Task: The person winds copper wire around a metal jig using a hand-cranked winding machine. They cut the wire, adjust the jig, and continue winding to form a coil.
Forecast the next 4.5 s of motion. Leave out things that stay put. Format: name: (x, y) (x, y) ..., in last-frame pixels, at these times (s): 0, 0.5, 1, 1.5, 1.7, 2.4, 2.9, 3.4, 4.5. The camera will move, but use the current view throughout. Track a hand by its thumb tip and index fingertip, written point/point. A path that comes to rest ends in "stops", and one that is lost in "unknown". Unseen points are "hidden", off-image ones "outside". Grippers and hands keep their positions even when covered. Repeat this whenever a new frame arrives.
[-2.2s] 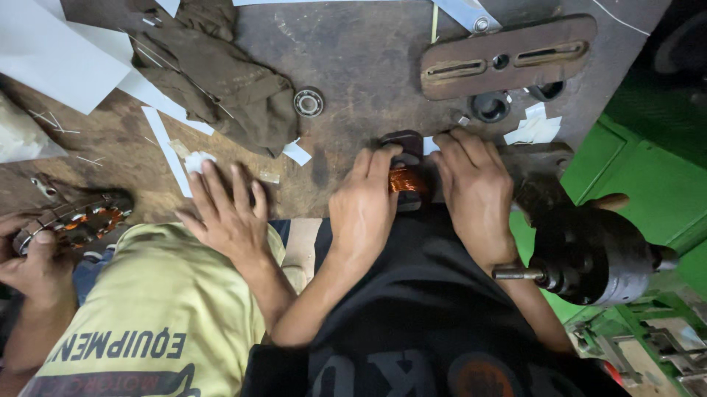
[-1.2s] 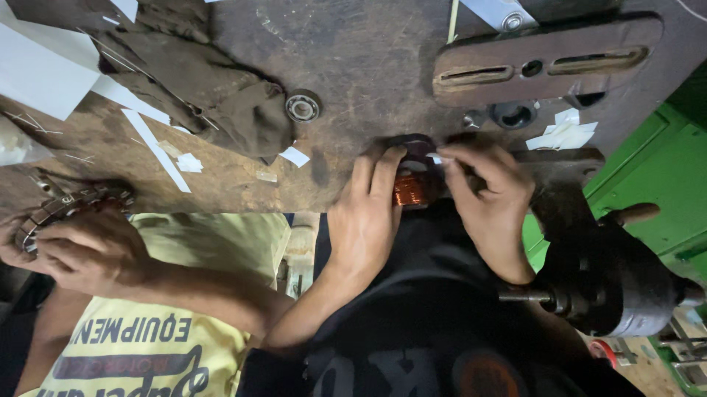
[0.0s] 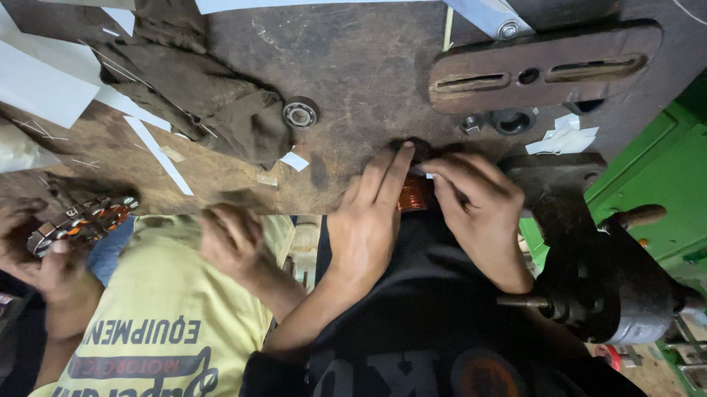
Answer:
copper wire coil: (412, 195) (412, 195) (417, 196) (416, 196) (419, 198) (410, 215) (396, 230) (400, 228) (412, 258)
small white insulation paper piece: (430, 174) (435, 168) (436, 181) (430, 172) (433, 180) (486, 132) stops
left hand: (387, 198)/(406, 148) (394, 202)/(403, 162) (390, 201)/(407, 149) (389, 199)/(405, 155) (389, 203)/(412, 154) (393, 212)/(404, 185) (402, 254)/(395, 214) (390, 216)/(387, 204) (382, 251)/(396, 236)
right hand: (438, 173)/(431, 158) (441, 169)/(437, 152) (448, 172)/(441, 164) (442, 167)/(436, 156) (444, 174)/(438, 164) (456, 203)/(468, 174) (408, 237)/(411, 200) (407, 217)/(407, 208) (454, 255)/(449, 229)

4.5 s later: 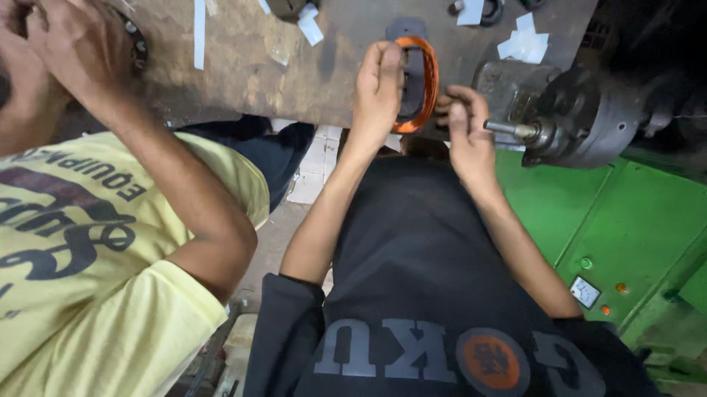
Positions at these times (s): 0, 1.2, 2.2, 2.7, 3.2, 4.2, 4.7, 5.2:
copper wire coil: (415, 85) (403, 104) (391, 85) (387, 72) (381, 74) (412, 46) (411, 41) (416, 46)
left hand: (393, 50)/(403, 61) (362, 68)/(379, 83) (349, 54)/(368, 70) (340, 43)/(363, 56) (339, 52)/(361, 60) (423, 128)/(397, 108) (410, 105)/(408, 86) (399, 98)/(403, 88)
right hand: (451, 107)/(445, 92) (453, 144)/(456, 118) (421, 126)/(415, 106) (395, 171)/(421, 89) (410, 115)/(405, 92) (437, 87)/(433, 77) (437, 84)/(433, 78) (422, 137)/(424, 121)

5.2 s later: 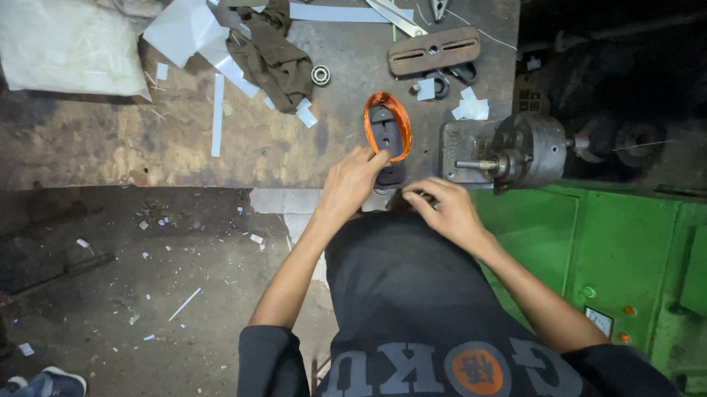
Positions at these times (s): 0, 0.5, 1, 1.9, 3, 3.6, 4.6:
white tying thread: (492, 37) (492, 37) (492, 37) (484, 18) (469, 15) outside outside
left hand: (381, 166)/(383, 158) (385, 161)/(378, 156) (378, 159)/(378, 153) (391, 156)/(390, 149) (397, 161)/(394, 156) (387, 153)/(385, 148) (397, 157)/(394, 151)
right hand: (406, 193)/(404, 180) (394, 165)/(395, 156) (389, 165)/(392, 157) (519, 39)/(521, 28) (505, 27)/(510, 14) outside outside

